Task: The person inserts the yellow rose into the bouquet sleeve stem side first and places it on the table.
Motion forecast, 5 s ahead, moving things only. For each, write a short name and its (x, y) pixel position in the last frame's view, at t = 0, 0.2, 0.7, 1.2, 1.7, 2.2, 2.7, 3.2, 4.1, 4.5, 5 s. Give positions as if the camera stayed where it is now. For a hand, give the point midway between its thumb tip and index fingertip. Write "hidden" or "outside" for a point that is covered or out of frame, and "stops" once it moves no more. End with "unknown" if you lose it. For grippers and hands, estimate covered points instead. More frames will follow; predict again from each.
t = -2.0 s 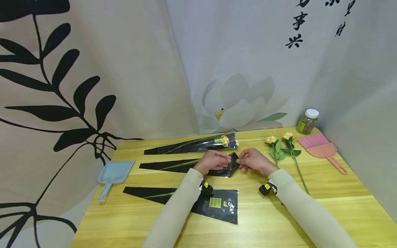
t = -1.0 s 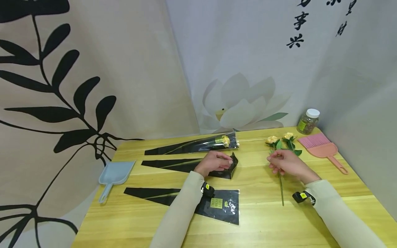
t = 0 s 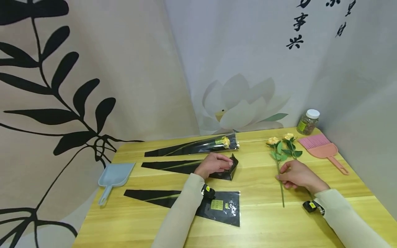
yellow rose: (277, 156) (277, 156) (272, 147) (259, 134) (254, 126) (258, 129) (257, 133) (257, 135) (256, 139) (252, 140) (249, 141)
left hand: (229, 163) (229, 162) (229, 163) (229, 163) (229, 162) (228, 160) (228, 156) (229, 152) (229, 151) (229, 149) (230, 148)
right hand: (274, 176) (274, 177) (267, 167) (250, 152) (243, 142) (243, 146) (239, 147) (238, 148) (240, 146) (236, 148) (234, 149)

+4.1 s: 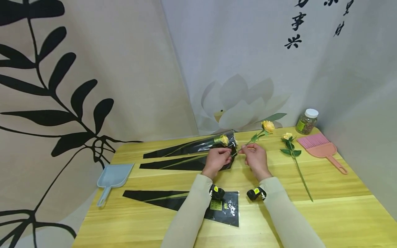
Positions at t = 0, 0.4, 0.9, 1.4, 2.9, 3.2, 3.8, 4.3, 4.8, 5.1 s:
yellow rose: (254, 138) (250, 140) (248, 141) (251, 140) (245, 143) (244, 143) (243, 144) (242, 145) (240, 145) (239, 144)
left hand: (228, 151) (228, 149) (229, 148) (228, 147) (228, 145) stops

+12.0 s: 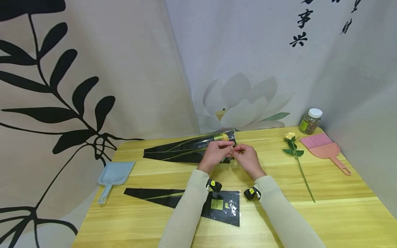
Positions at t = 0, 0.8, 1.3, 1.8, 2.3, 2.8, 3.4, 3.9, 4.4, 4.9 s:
left hand: (229, 146) (231, 147) (229, 144) (230, 144) (218, 145) (211, 153) (210, 154) (206, 159) (204, 173) (204, 191)
right hand: (228, 151) (226, 154) (229, 151) (233, 147) (235, 147) (232, 148) (233, 148) (237, 157) (238, 171) (230, 183)

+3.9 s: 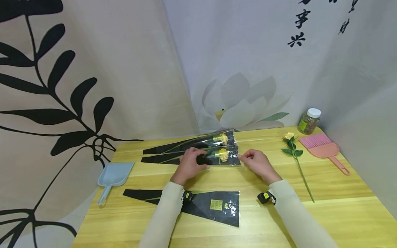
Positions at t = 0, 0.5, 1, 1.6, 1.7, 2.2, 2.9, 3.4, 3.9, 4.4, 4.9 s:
black bouquet sleeve: (194, 205) (194, 205) (194, 205) (193, 207) (193, 207) (193, 207) (194, 206) (196, 197) (191, 193) (193, 191) (193, 187)
left hand: (205, 160) (203, 174) (203, 191) (207, 196) (208, 195) (208, 198) (211, 196) (215, 190) (228, 181) (236, 183) (234, 181)
right hand: (236, 157) (237, 171) (229, 183) (227, 190) (227, 191) (232, 198) (236, 197) (237, 186) (236, 183) (241, 182) (239, 184)

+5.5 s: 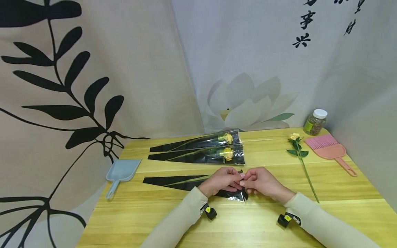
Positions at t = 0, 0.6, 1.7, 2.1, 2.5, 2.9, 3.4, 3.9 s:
yellow rose: (300, 155) (300, 155) (300, 155) (300, 155) (298, 155) (297, 155) (286, 150) (276, 143)
right hand: (238, 183) (245, 181) (283, 160) (299, 160) (300, 171) (297, 174) (281, 168) (266, 159)

